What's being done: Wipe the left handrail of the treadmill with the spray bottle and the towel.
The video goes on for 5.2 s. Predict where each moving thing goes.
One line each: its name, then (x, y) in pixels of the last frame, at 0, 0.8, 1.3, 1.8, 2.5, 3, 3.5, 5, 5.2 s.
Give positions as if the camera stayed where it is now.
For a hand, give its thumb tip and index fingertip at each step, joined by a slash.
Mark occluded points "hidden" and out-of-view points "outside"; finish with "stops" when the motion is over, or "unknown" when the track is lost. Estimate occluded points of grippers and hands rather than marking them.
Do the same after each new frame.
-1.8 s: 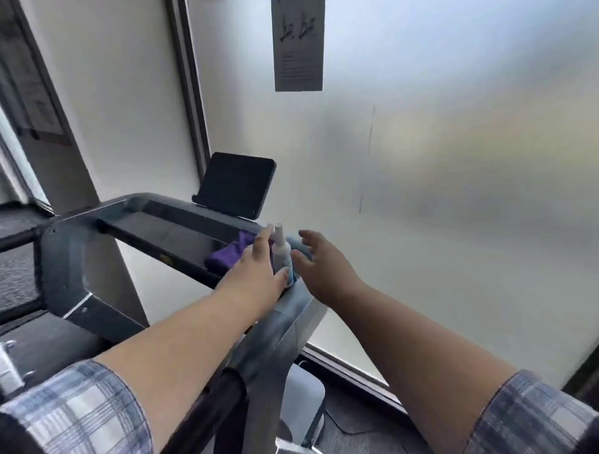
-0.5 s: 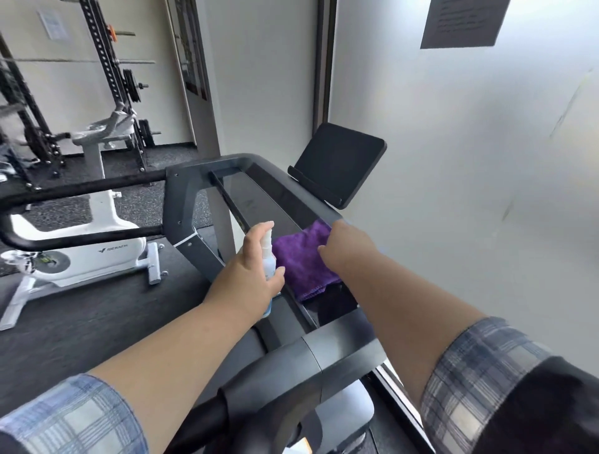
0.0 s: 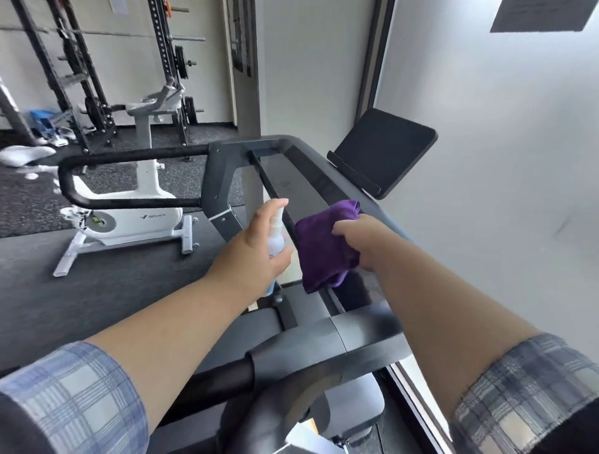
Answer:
small white spray bottle: (274, 249) (11, 347) outside outside outside outside outside outside outside
purple towel: (326, 245) (155, 286) (179, 358) (195, 408) (147, 406) (162, 426) (91, 422) outside outside
left hand: (289, 246)/(284, 202) (68, 323)/(6, 262) outside outside outside outside outside outside outside
right hand: (333, 233)/(336, 231) (174, 248)/(159, 249) (197, 337)/(211, 309) outside/(171, 365) outside/(99, 390) outside/(163, 381) outside/(76, 412) outside outside

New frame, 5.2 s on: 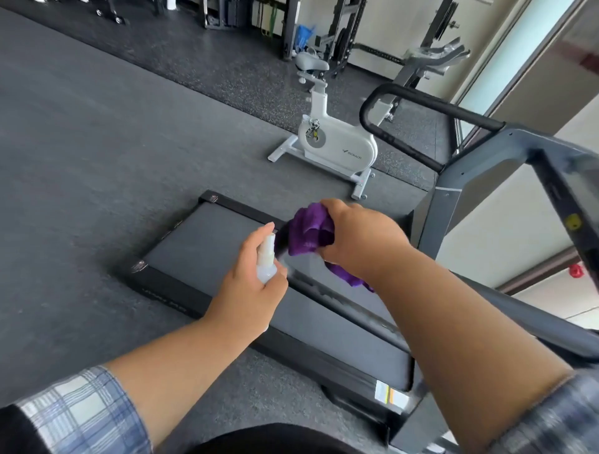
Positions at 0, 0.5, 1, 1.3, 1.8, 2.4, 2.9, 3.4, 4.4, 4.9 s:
small white spray bottle: (266, 275) (232, 278) (225, 276) (230, 269) (234, 275) (299, 295) (421, 335) (489, 375) (463, 383) (342, 332)
purple towel: (320, 239) (321, 219) (297, 227) (313, 235) (320, 221) (322, 226) (439, 276) (529, 318) (515, 311) (390, 258)
left hand: (280, 268)/(279, 230) (252, 274)/(244, 233) (243, 272)/(237, 229) (251, 264)/(241, 225) (257, 268)/(246, 228) (318, 290)/(324, 248) (433, 324)/(451, 289) (496, 365)/(523, 331) (460, 366)/(492, 339) (349, 315)/(362, 284)
right hand: (321, 245)/(321, 205) (281, 241)/(283, 222) (265, 249)/(262, 230) (308, 249)/(324, 219) (276, 244)/(282, 234) (327, 248)/(324, 202) (440, 292)/(446, 253) (517, 327)/(528, 295) (504, 323)/(512, 272) (363, 276)/(386, 234)

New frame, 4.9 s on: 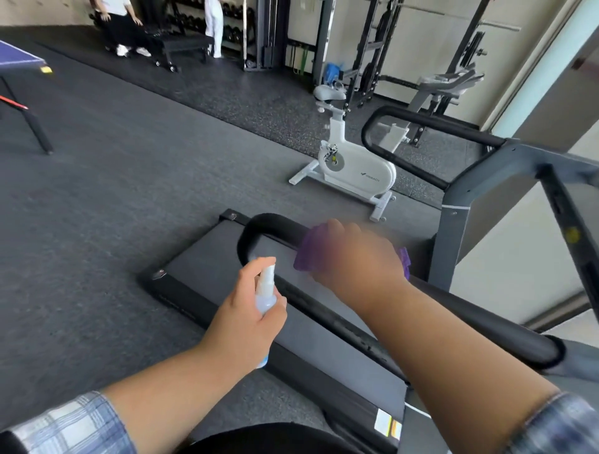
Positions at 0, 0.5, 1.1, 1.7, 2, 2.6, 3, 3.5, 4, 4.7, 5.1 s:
small white spray bottle: (265, 308) (174, 262) (166, 243) (169, 240) (206, 245) (311, 291) (394, 352) (429, 391) (424, 398) (336, 344) (276, 318)
purple towel: (335, 253) (281, 220) (253, 234) (256, 225) (277, 228) (464, 316) (463, 312) (516, 331) (430, 294) (388, 273) (333, 248)
left hand: (281, 297)/(280, 264) (195, 256)/(187, 220) (187, 240)/(177, 203) (191, 242)/(181, 204) (227, 247)/(223, 208) (331, 297)/(341, 265) (408, 358)/(436, 327) (437, 387)/(464, 355) (432, 393)/(456, 359) (351, 342)/(358, 302) (297, 320)/(295, 278)
right hand: (306, 267)/(334, 230) (245, 240)/(247, 226) (239, 231)/(257, 221) (228, 239)/(233, 233) (263, 241)/(280, 211) (459, 342)/(458, 297) (440, 325)/(455, 286) (490, 343)/(506, 317) (413, 304)/(431, 282) (371, 280)/(389, 264) (317, 254)/(333, 237)

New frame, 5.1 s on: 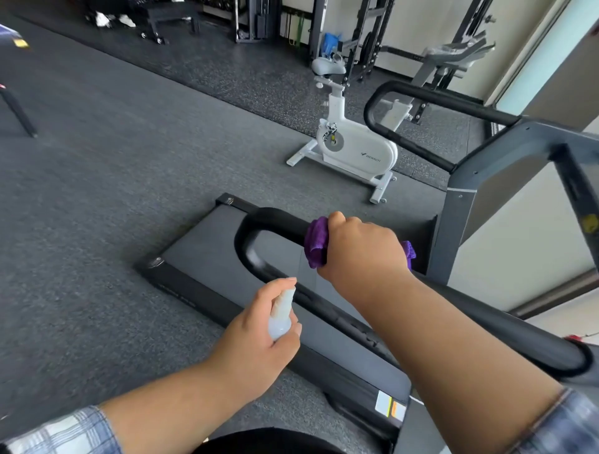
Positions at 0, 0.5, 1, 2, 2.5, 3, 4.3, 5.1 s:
small white spray bottle: (279, 328) (207, 309) (167, 290) (289, 321) (317, 327) (227, 299) (294, 285) (396, 329)
purple towel: (339, 245) (295, 211) (271, 221) (397, 275) (484, 316) (302, 232) (372, 264) (505, 328)
left hand: (301, 329)/(298, 283) (231, 307)/(222, 267) (194, 285)/(179, 247) (313, 332)/(327, 297) (334, 338)/(358, 303) (252, 305)/(252, 264) (317, 292)/(328, 254) (410, 320)/(445, 282)
right hand: (321, 252)/(339, 234) (257, 232)/(256, 208) (237, 248)/(242, 240) (384, 301)/(412, 254) (434, 322)/(476, 282) (278, 245)/(293, 201) (355, 287)/(383, 242) (463, 351)/(486, 304)

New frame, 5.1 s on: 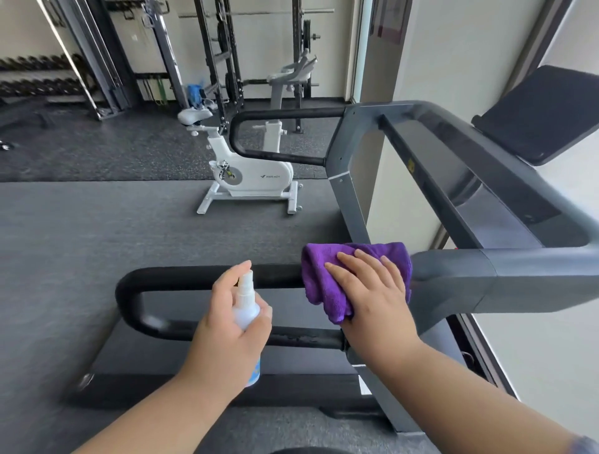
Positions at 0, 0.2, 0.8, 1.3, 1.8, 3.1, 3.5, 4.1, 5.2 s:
small white spray bottle: (246, 322) (259, 321) (343, 293) (305, 290) (226, 294) (191, 309) (264, 315) (278, 332) (210, 351)
purple towel: (351, 274) (344, 300) (380, 378) (359, 384) (283, 388) (279, 329) (367, 266) (316, 276) (284, 274)
left hand: (266, 307)/(258, 266) (276, 306)/(272, 266) (347, 292)/(361, 257) (306, 292)/(317, 254) (229, 294)/(234, 257) (205, 299)/(212, 260) (281, 311)/(286, 271) (295, 324)/(291, 283) (235, 341)/(218, 304)
right hand: (336, 307)/(329, 264) (341, 330)/(330, 288) (371, 357)/(355, 349) (347, 366)/(339, 351) (274, 379)/(265, 365) (295, 309)/(278, 309) (365, 279)/(366, 240) (303, 299)/(297, 250) (272, 297)/(262, 248)

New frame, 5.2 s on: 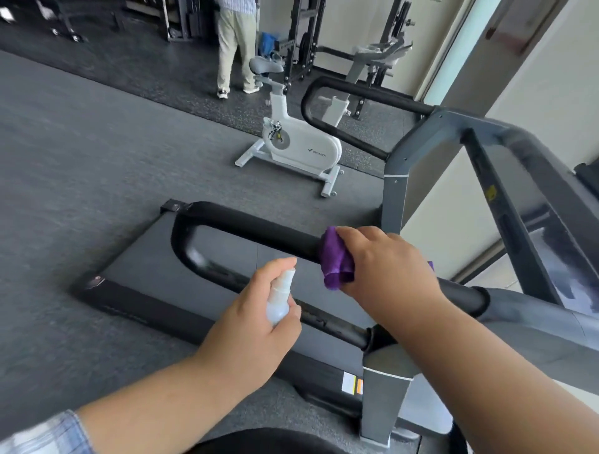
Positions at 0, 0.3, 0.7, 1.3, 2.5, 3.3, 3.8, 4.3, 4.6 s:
small white spray bottle: (276, 311) (206, 290) (126, 274) (44, 268) (69, 260) (118, 274) (246, 289) (346, 332) (368, 355)
purple towel: (354, 259) (272, 234) (217, 214) (179, 225) (207, 214) (200, 209) (312, 242) (432, 285) (391, 266)
left hand: (296, 309)/(302, 269) (231, 289)/(228, 245) (159, 274)/(143, 230) (82, 267)/(59, 225) (106, 261)/(85, 220) (157, 277)/(147, 237) (273, 298)/(285, 256) (361, 337)/(391, 303) (379, 359)/(412, 325)
right hand: (334, 278)/(339, 226) (254, 245)/(255, 197) (197, 236)/(193, 200) (156, 247)/(161, 229) (190, 234)/(202, 191) (177, 218)/(196, 197) (294, 252)/(309, 224) (417, 294)/(417, 264) (370, 274)/(376, 249)

